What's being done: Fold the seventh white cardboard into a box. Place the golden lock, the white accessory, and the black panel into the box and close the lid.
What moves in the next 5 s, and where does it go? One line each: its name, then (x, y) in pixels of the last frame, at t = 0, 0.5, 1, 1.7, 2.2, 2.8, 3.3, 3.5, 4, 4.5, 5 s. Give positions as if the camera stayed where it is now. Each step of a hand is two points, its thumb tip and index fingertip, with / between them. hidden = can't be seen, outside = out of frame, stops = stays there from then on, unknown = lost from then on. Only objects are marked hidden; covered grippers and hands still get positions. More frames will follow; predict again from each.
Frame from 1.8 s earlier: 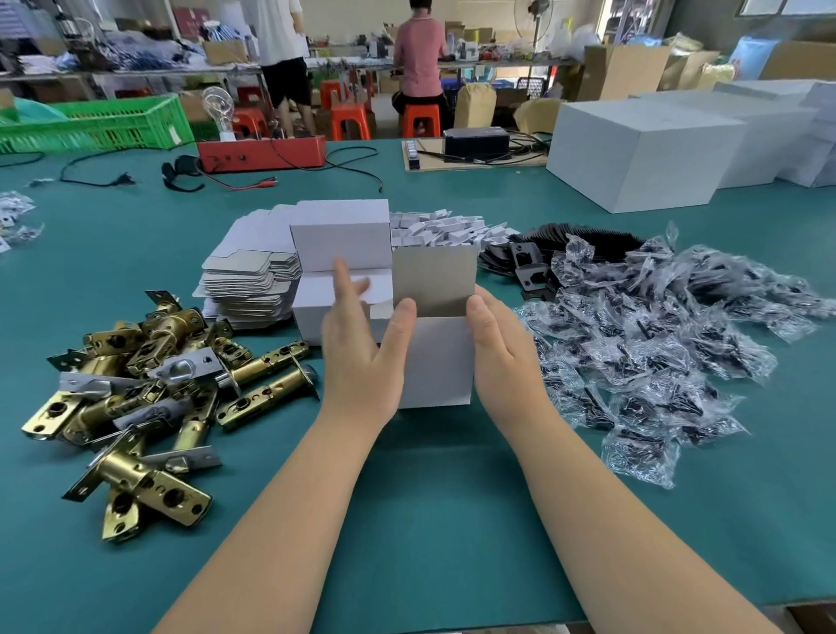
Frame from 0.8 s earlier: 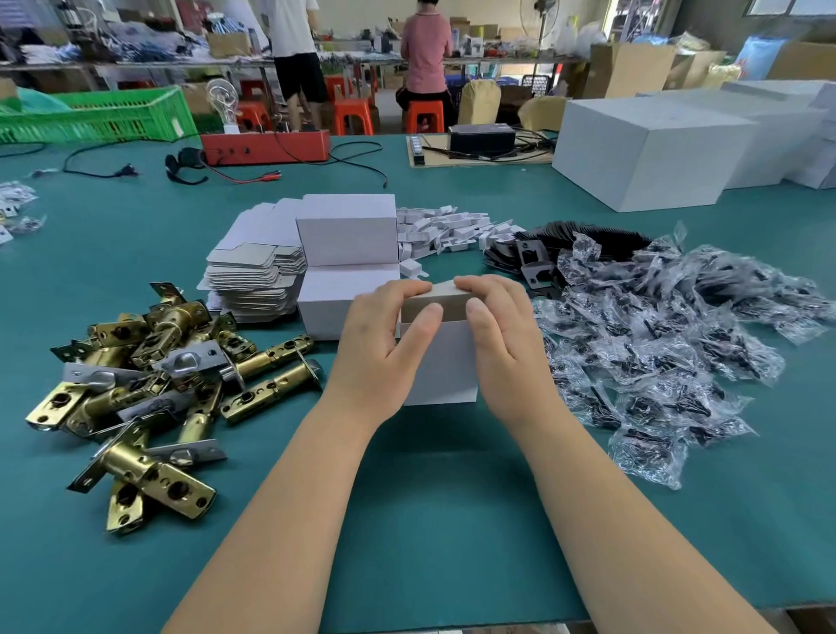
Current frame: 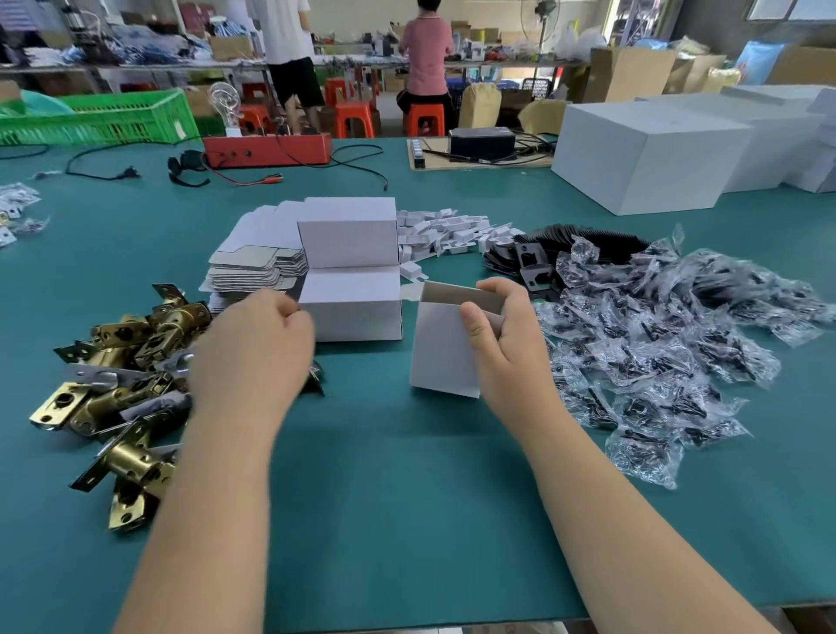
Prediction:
white cardboard box: (451, 342) (444, 345) (442, 342) (443, 347) (439, 342) (443, 340) (439, 327) (437, 326) (434, 325) (445, 333) (444, 335)
golden door latch: (312, 376) (348, 359) (370, 271) (430, 266) hidden hidden hidden hidden hidden hidden hidden
small white accessory: hidden hidden hidden hidden hidden hidden hidden hidden hidden (482, 240) (460, 276)
left hand: (287, 311)/(300, 314) (352, 363)/(337, 329) (367, 223)/(351, 198) (461, 253)/(428, 234) (425, 275)/(423, 266) (408, 274)/(430, 292) (398, 278)/(412, 282) unknown
right hand: (459, 307)/(468, 285) (444, 314)/(472, 282) (440, 318)/(469, 286) (432, 321)/(454, 285) (438, 318)/(463, 282) (481, 288)/(443, 292) (471, 289)/(457, 289) unknown

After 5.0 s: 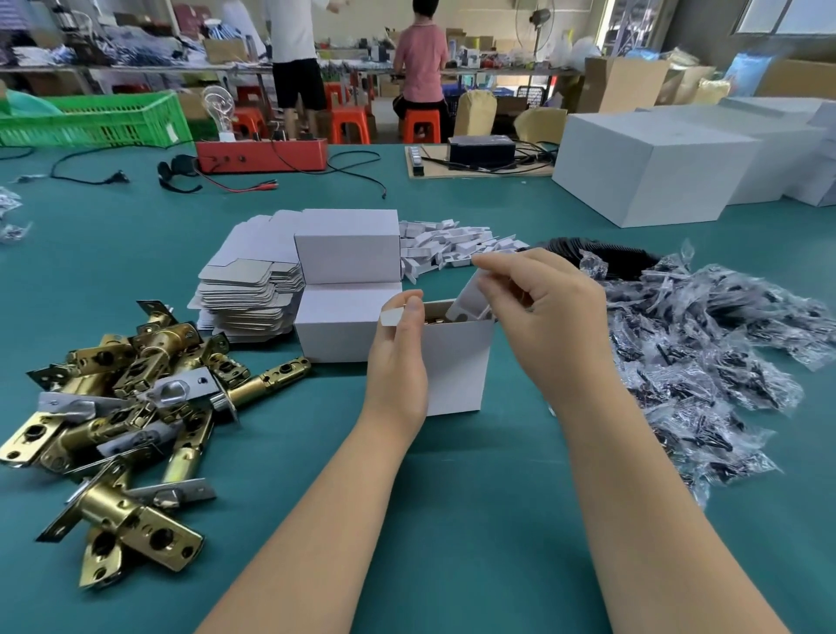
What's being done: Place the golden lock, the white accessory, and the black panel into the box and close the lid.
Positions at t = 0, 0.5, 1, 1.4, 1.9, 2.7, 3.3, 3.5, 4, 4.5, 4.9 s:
black metal plate: hidden hidden hidden hidden (508, 323) (503, 259) hidden hidden hidden hidden hidden
small clear bag of screws: hidden hidden hidden hidden hidden hidden hidden hidden (525, 347) (526, 336) (533, 328)
left hand: (413, 295)/(429, 292) (413, 302)/(431, 293) (418, 306)/(430, 295) (416, 307)/(428, 296) (416, 306)/(428, 296) (408, 288)/(440, 277) (409, 286)/(441, 274) (405, 285)/(441, 276) (405, 279)/(440, 276) (404, 285)/(442, 279) (404, 285)/(444, 282)
right hand: (489, 274)/(478, 254) (507, 275)/(482, 259) (472, 348)/(472, 324) (477, 344)/(487, 343) (486, 319)/(500, 295) (498, 266)/(513, 258) (456, 294)/(448, 309) (528, 300)/(520, 289) (534, 346)/(527, 339) (532, 319)/(536, 293) (529, 323)/(521, 318)

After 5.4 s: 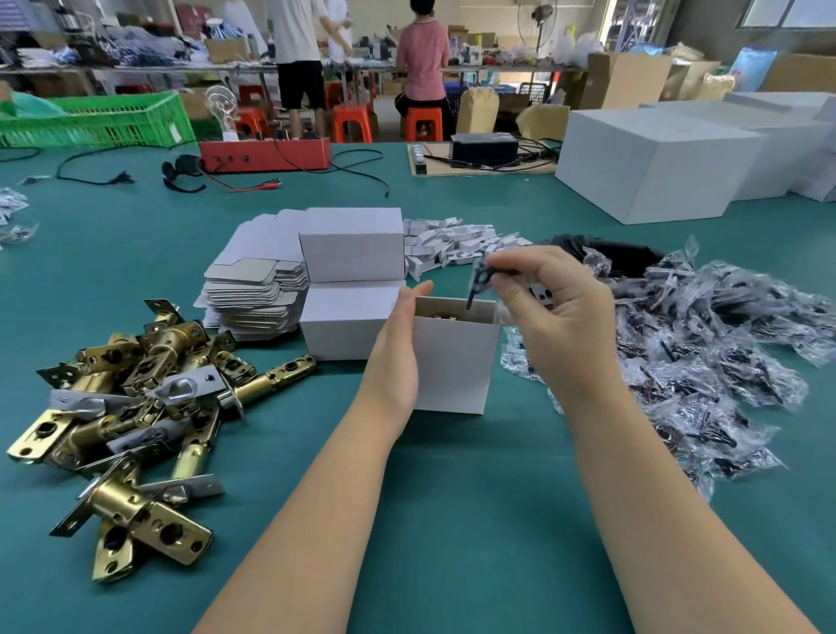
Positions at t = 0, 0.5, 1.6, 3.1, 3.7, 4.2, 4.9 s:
small clear bag of screws: (494, 280) (470, 303) hidden hidden hidden hidden hidden
left hand: (409, 283)/(449, 280) (416, 283)/(451, 278) (451, 312)/(455, 281) (401, 322)/(420, 268) (426, 326)/(452, 274) (453, 301)/(453, 283) (453, 306)/(467, 290)
right hand: (496, 274)/(490, 250) (492, 285)/(478, 283) (458, 298)/(451, 340) (523, 307)/(503, 290) (470, 309)/(455, 267) (462, 300)/(459, 286) (475, 295)/(462, 295)

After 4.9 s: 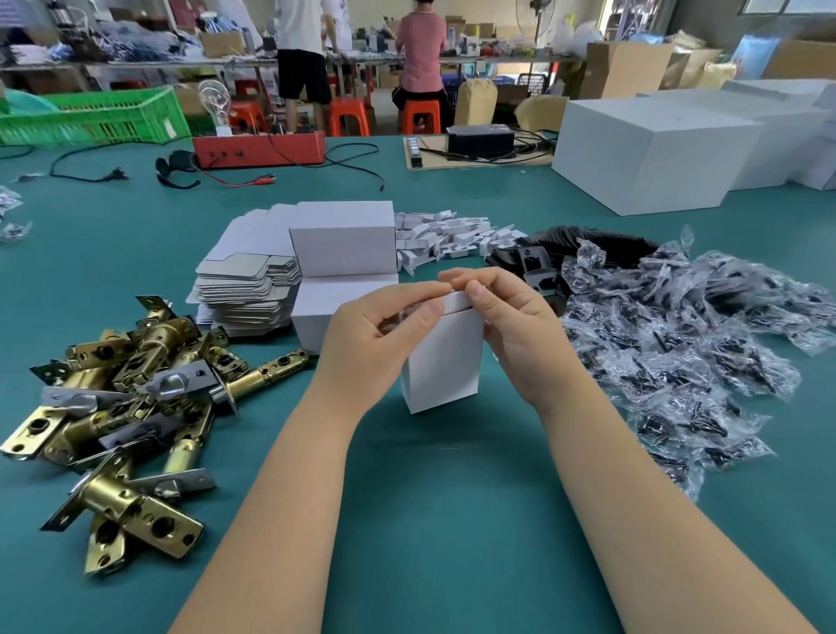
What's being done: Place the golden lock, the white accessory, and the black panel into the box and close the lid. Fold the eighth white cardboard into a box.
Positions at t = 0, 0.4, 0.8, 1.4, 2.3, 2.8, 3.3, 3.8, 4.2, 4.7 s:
white cardboard box: (441, 356) (441, 355) (424, 318) (357, 279) (344, 286) stops
white cardboard box: (251, 239) (251, 239) (251, 239) (251, 239) (251, 239) (251, 239) (262, 232) (227, 162) (474, 279) (478, 302)
left hand: (441, 299)/(455, 282) (445, 316)/(449, 294) (379, 294)/(390, 280) (312, 275)/(326, 268) (293, 285)/(312, 317) (267, 269)/(290, 281) (249, 261)/(201, 248) (204, 195)/(172, 159) (457, 339)/(449, 289) (410, 350)/(391, 293)
right hand: (464, 288)/(451, 288) (458, 296)/(443, 290) (436, 300)/(467, 288) (396, 344)/(391, 285) (365, 368)/(386, 280) (378, 369)/(370, 296) (384, 360)/(384, 294) (419, 341)/(416, 309) (475, 340)/(473, 316) (484, 364)/(484, 332)

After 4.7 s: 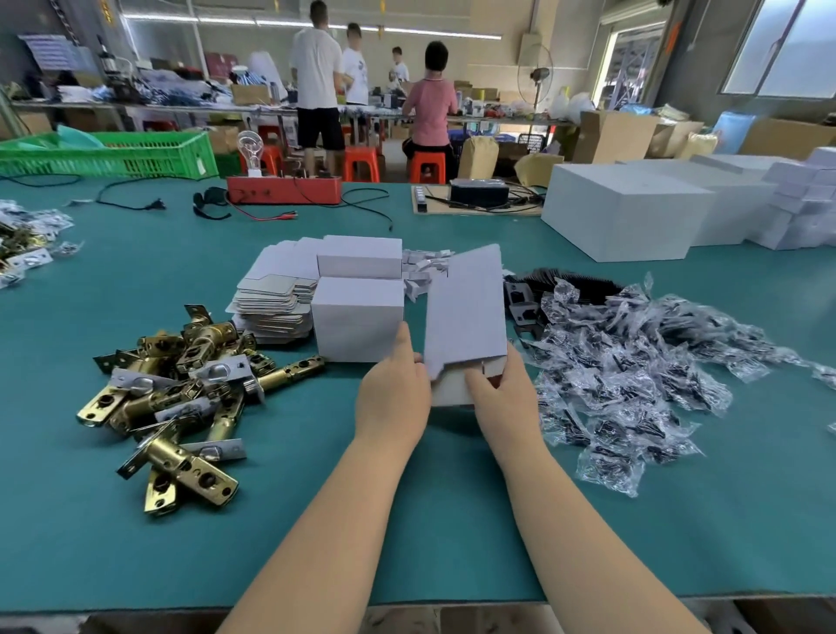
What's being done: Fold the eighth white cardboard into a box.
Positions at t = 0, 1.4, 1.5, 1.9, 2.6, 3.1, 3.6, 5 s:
white cardboard box: (466, 320) (477, 336) (483, 339) (463, 354) (459, 386) (461, 389) (500, 400) (449, 370)
left hand: (410, 357)/(397, 311) (429, 359)/(436, 315) (440, 367)/(459, 330) (435, 347)/(441, 373) (430, 339)/(448, 371) (430, 333)/(452, 323) (486, 431)/(475, 333) (438, 356)/(435, 318)
right hand: (470, 370)/(470, 344) (485, 345)/(475, 344) (487, 349)/(484, 345) (478, 355)/(471, 356) (496, 341)/(491, 380) (470, 352)/(471, 321) (493, 358)/(487, 381) (465, 389)/(474, 322)

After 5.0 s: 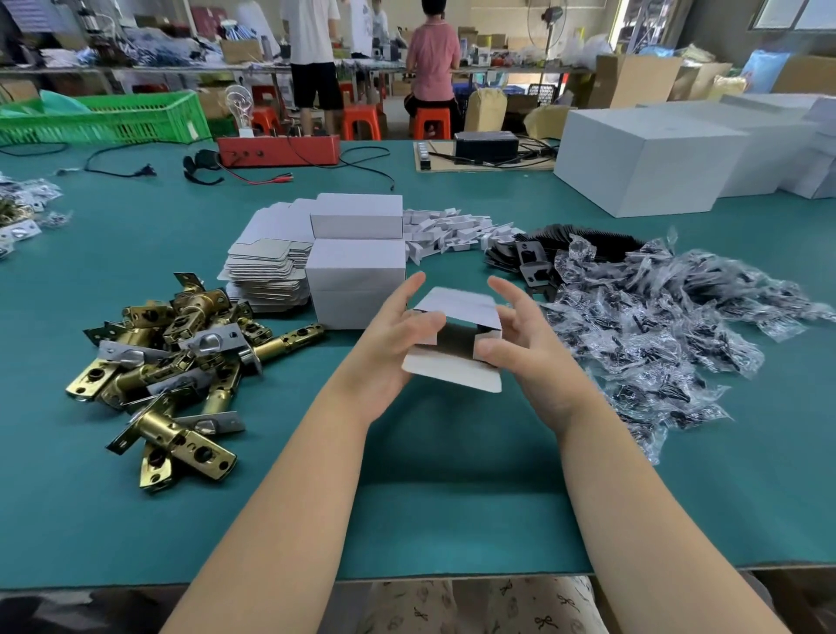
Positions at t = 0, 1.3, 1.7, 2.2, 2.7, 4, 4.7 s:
white cardboard box: (455, 333) (487, 291) (493, 293) (493, 293) (484, 294) (481, 277) (432, 287)
left hand: (442, 318)/(439, 278) (415, 308)/(430, 285) (416, 319)/(406, 254) (422, 291)/(420, 261) (401, 277)/(406, 253) (439, 304)/(401, 262) (465, 322)/(440, 321)
right hand: (472, 354)/(482, 281) (517, 288)/(482, 304) (473, 314)/(474, 317) (468, 316)/(468, 314) (468, 314)/(461, 315) (454, 318)/(474, 311) (431, 352)/(467, 298)

